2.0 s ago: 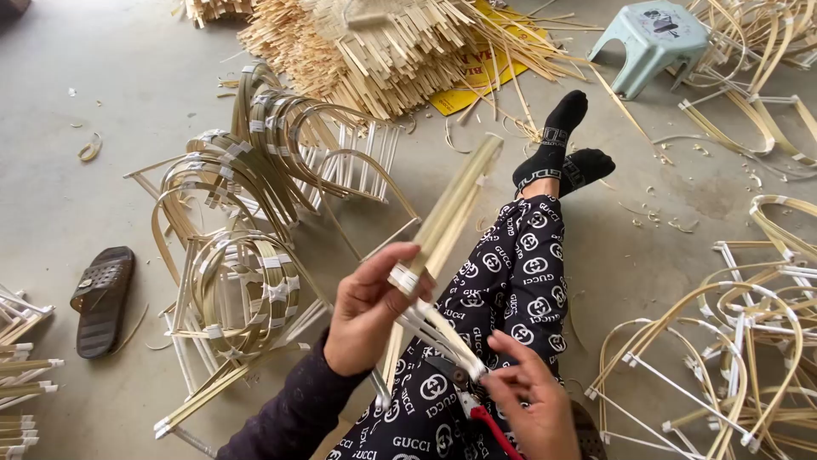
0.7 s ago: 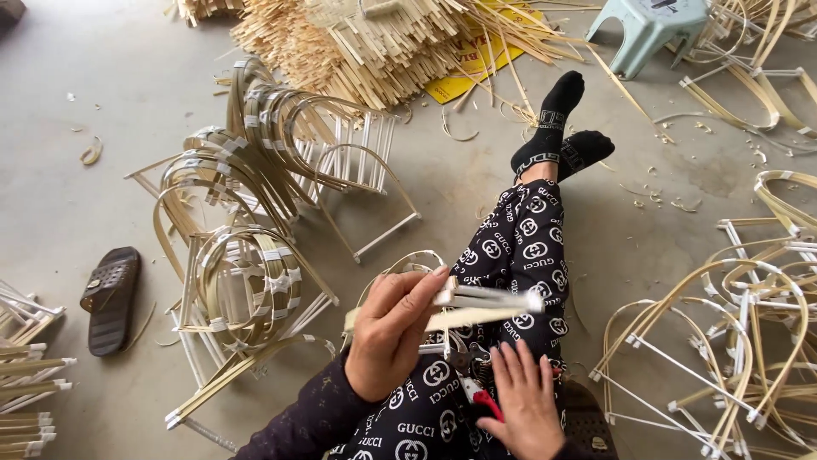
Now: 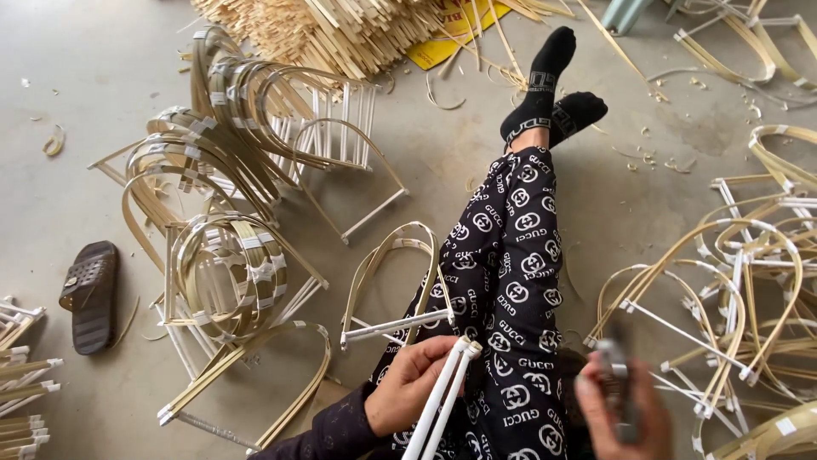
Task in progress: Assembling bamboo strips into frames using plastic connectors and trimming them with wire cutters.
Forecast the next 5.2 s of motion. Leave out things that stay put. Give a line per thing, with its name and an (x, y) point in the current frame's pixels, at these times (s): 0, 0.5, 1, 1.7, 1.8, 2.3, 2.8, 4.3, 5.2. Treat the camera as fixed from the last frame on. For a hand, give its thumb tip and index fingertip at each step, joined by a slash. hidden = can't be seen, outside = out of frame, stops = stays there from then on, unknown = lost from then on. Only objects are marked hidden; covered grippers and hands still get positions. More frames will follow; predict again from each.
arched bamboo frame with white crossbars: (440, 402) (461, 417) (461, 431) (455, 393) (456, 362) (506, 431) (475, 422) (387, 358) (487, 407)
red-handled cutters: (617, 383) (533, 404) (507, 417) (560, 370) (564, 367) (537, 369) (639, 424) (501, 373) (515, 395)
left hand: (453, 358)/(474, 350) (464, 375)/(479, 365) (469, 387)/(489, 380) (398, 306)/(409, 277) (389, 313)/(396, 268) (499, 392)/(513, 372) (478, 382)/(500, 377) (405, 274)/(425, 259) (470, 329)/(487, 310)
right hand: (587, 382)/(597, 357) (530, 419)/(534, 352) (520, 444)/(512, 374) (531, 384)/(528, 364) (535, 394)/(524, 364) (499, 393)/(500, 356) (611, 396)/(650, 372) (485, 403)/(524, 336) (596, 456)/(616, 439)

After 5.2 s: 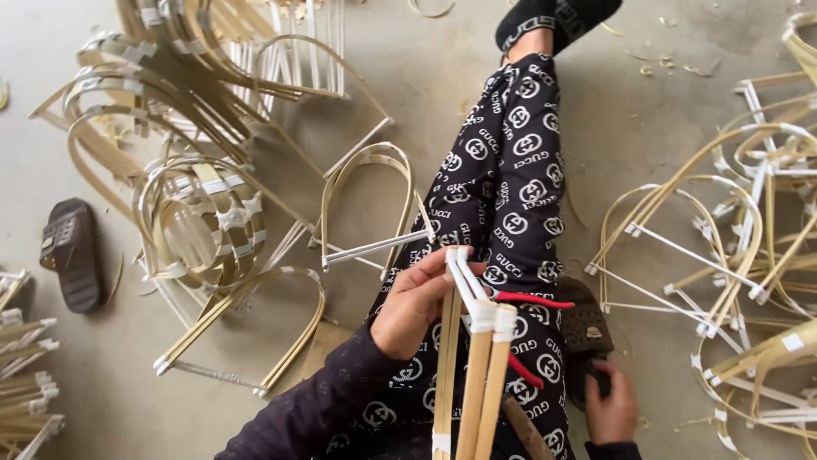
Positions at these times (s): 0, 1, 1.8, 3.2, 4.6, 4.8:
arched bamboo frame with white crossbars: (470, 351) (458, 341) (494, 351) (483, 356) (452, 371) (455, 361)
dark sanding pad: (590, 381) (490, 329) hidden (452, 455) (444, 401) (517, 311)
left hand: (450, 272)/(470, 250) (437, 270)/(448, 236) (422, 289)/(446, 262) (404, 290)/(431, 254) (413, 280)/(441, 233) (345, 282)/(359, 224)
right hand: (588, 378)/(608, 362) (447, 318)/(469, 286) unknown

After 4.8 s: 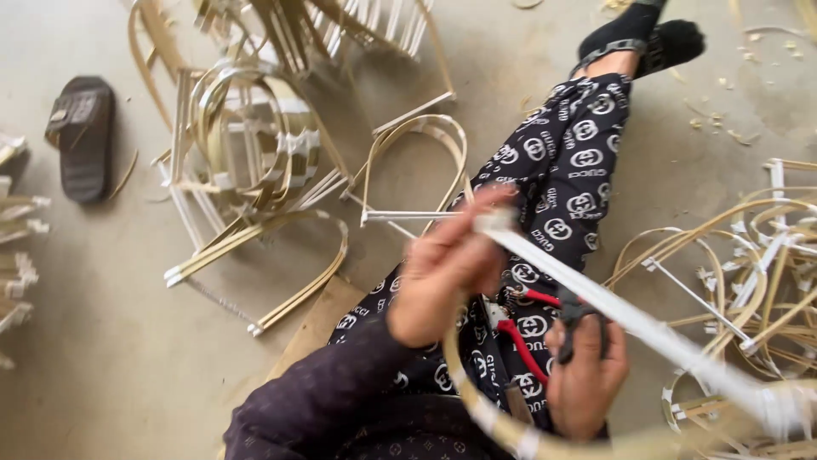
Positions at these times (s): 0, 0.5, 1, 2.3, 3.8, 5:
arched bamboo frame with white crossbars: (587, 351) (655, 334) (618, 366) (631, 368) (676, 365) (687, 390)
dark sanding pad: (577, 322) (520, 304) (542, 313) (581, 313) (564, 326) (566, 327)
left hand: (485, 244)/(504, 192) (504, 444)/(519, 418) (519, 344)/(525, 286) (525, 354)/(546, 308) (534, 332)/(546, 321) (529, 345)/(549, 317)
right hand: (578, 321)/(573, 304) (526, 310)/(524, 287) (529, 305)/(537, 281) (579, 307)/(602, 279) (559, 311)/(562, 298) (565, 312)/(569, 294)

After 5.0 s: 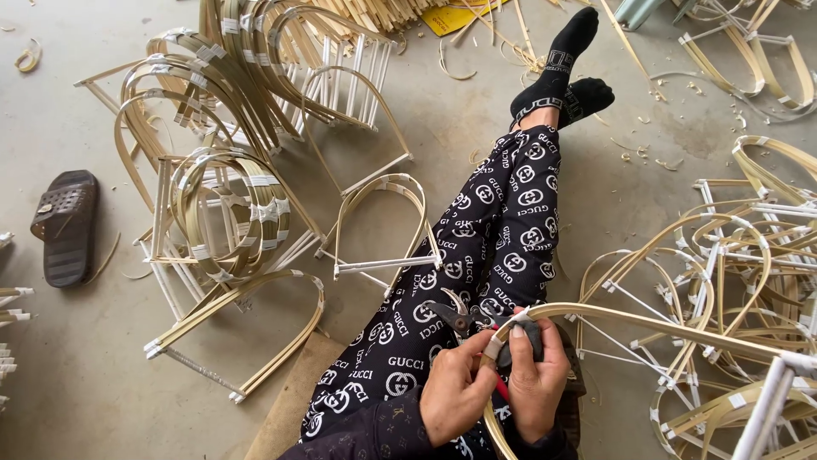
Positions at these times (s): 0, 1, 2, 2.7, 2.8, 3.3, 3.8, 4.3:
arched bamboo frame with white crossbars: (625, 377) (622, 368) (605, 369) (618, 361) (635, 372) (632, 381) (622, 393) (617, 377)
dark sanding pad: (523, 342) (527, 346) (546, 350) (530, 353) (573, 334) (591, 331) (631, 330) (525, 366)
left hand: (490, 363)/(504, 335) (503, 353)/(519, 344) (491, 358)/(502, 347) (502, 373)/(516, 369) (503, 378)/(516, 375) (494, 388)/(513, 380) (493, 390)/(510, 383) (500, 376)/(510, 372)
right hand: (519, 329)/(520, 312) (517, 335)/(521, 322) (534, 340)/(556, 305) (519, 341)/(550, 306) (557, 318)/(598, 293) (569, 319)/(606, 298) (599, 318)/(624, 299) (507, 355)/(539, 319)

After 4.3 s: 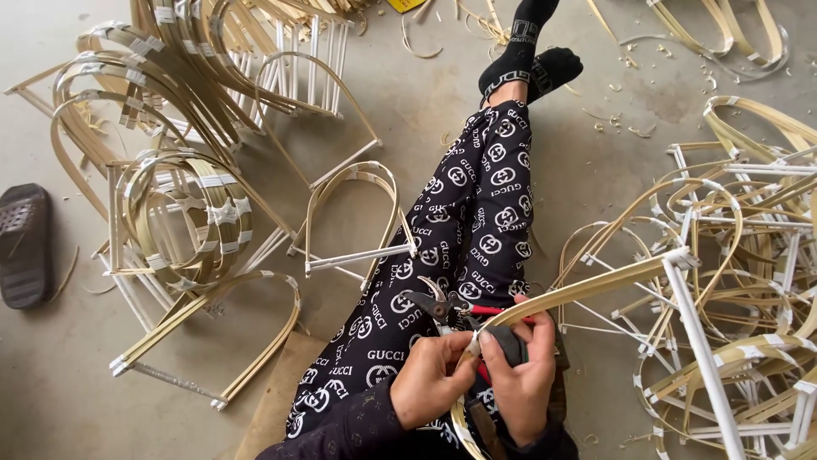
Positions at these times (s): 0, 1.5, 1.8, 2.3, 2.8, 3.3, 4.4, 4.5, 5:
arched bamboo frame with white crossbars: (594, 351) (597, 370) (569, 376) (529, 273) (561, 318) (562, 335) hidden hidden hidden
dark sanding pad: (503, 348) (605, 318) (544, 334) (546, 329) (557, 307) (651, 338) hidden hidden hidden
arched bamboo frame with white crossbars: (356, 220) (356, 220) (356, 220) (356, 220) (356, 220) (356, 220) (339, 186) (345, 159) (491, 299)
left hand: (478, 360)/(488, 355) (460, 392)/(475, 385) (477, 343)/(502, 352) (428, 315)/(444, 310) (479, 364)/(480, 356) (468, 322)/(478, 283) (339, 238)/(336, 216) (332, 236)/(324, 207) (391, 357)/(409, 322)
right hand: (484, 339)/(514, 299) (599, 287)/(648, 262) (567, 293)/(588, 265) (548, 319)/(567, 285) (544, 294)/(595, 277) (661, 314)/(693, 298) (564, 323)/(554, 311) (536, 305)/(534, 276) (570, 249)/(572, 215)

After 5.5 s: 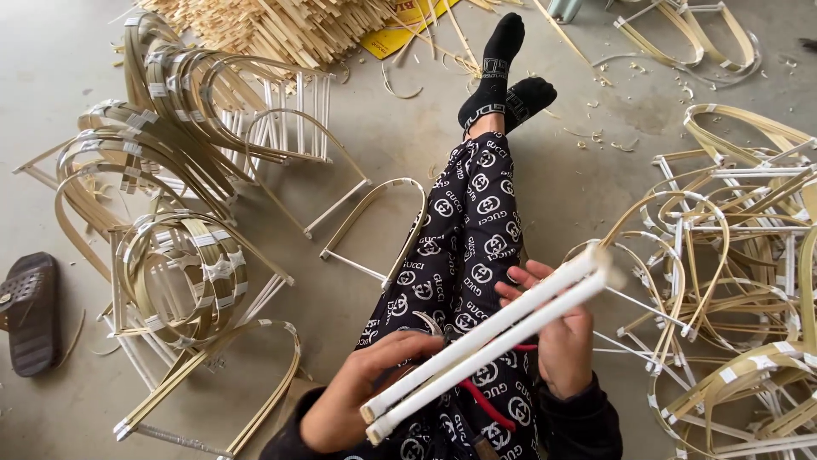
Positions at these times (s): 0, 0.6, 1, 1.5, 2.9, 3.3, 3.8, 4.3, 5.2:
red-handled cutters: (479, 381) (479, 381) (479, 381) (479, 381) (601, 328) (512, 377) (482, 380) (528, 343) (506, 376)
arched bamboo frame with white crossbars: (492, 342) (504, 287) (476, 325) (464, 361) (425, 395) (438, 406) (440, 417) (423, 379) (435, 407)
left hand: (415, 371)/(438, 346) (473, 317)/(477, 294) (459, 345)/(472, 337) (440, 398)/(449, 384) (425, 353)/(446, 346) (434, 364)/(450, 355) (442, 374)/(461, 356) (385, 304)/(400, 270) (444, 356)/(461, 347)
right hand: (538, 290)/(529, 268) (465, 354)/(450, 348) (527, 331)/(504, 318) (530, 315)/(515, 304) (540, 335)/(560, 296) (508, 377)/(511, 323) (477, 401)/(481, 345) (498, 359)/(496, 342) (497, 389)/(500, 344)

